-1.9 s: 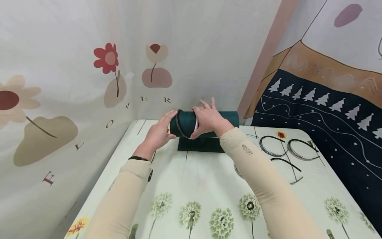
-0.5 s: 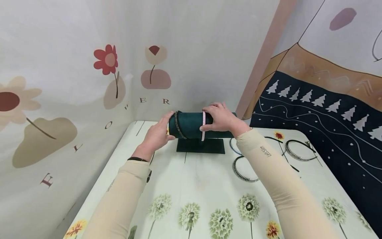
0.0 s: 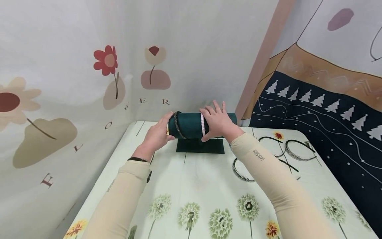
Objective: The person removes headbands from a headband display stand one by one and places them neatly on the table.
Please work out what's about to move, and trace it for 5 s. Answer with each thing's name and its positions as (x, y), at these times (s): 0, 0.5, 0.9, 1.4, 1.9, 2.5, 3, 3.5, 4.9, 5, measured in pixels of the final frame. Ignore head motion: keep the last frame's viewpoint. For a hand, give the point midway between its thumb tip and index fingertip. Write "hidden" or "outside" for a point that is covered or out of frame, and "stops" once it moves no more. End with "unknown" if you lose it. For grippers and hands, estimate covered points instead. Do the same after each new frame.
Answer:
pink toothed headband: (202, 124) (212, 123) (220, 123) (228, 123) (233, 123) (235, 123) (241, 124) (264, 134) hidden hidden
right hand: (195, 124) (204, 123) (212, 123) (220, 123) (224, 122) (226, 123) (233, 124) (259, 132) (316, 166) (315, 166)

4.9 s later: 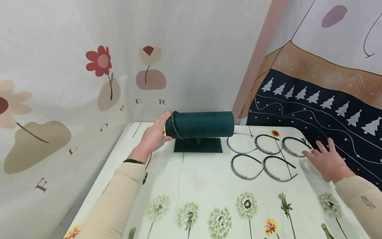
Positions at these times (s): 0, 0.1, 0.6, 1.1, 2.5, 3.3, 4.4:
pink toothed headband: hidden hidden hidden (302, 170) (304, 172) hidden (313, 174)
right hand: (313, 162) (312, 162) (310, 166) (306, 171) (302, 174) unknown

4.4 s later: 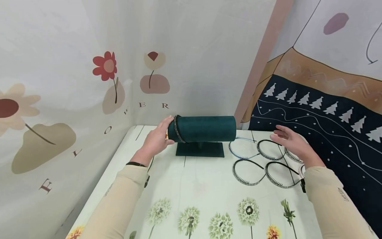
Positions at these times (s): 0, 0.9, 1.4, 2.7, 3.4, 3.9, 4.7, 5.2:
dark toothed headband: (177, 129) (177, 129) (177, 129) (177, 129) (177, 129) (177, 129) (195, 127) (194, 128)
right hand: (270, 131) (245, 117) (234, 115) (198, 124) (169, 128) (166, 124) (184, 126) (186, 127)

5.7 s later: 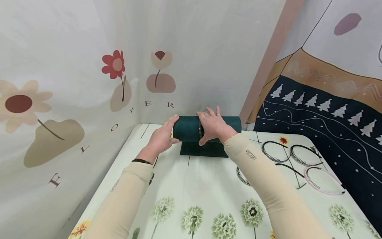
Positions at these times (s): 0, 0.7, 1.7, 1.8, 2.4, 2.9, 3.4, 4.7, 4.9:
dark toothed headband: (203, 128) (208, 127) (224, 126) (226, 126) (238, 125) (247, 132) (250, 144) (236, 161) (235, 162)

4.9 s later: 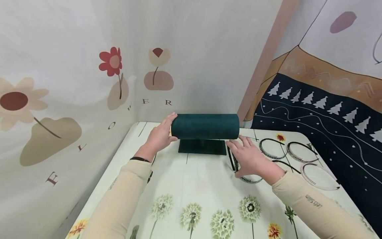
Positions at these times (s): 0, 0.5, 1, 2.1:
dark toothed headband: (233, 159) (225, 164) (212, 169) (212, 168)
right hand: (225, 160) (216, 164) (207, 172) (207, 169)

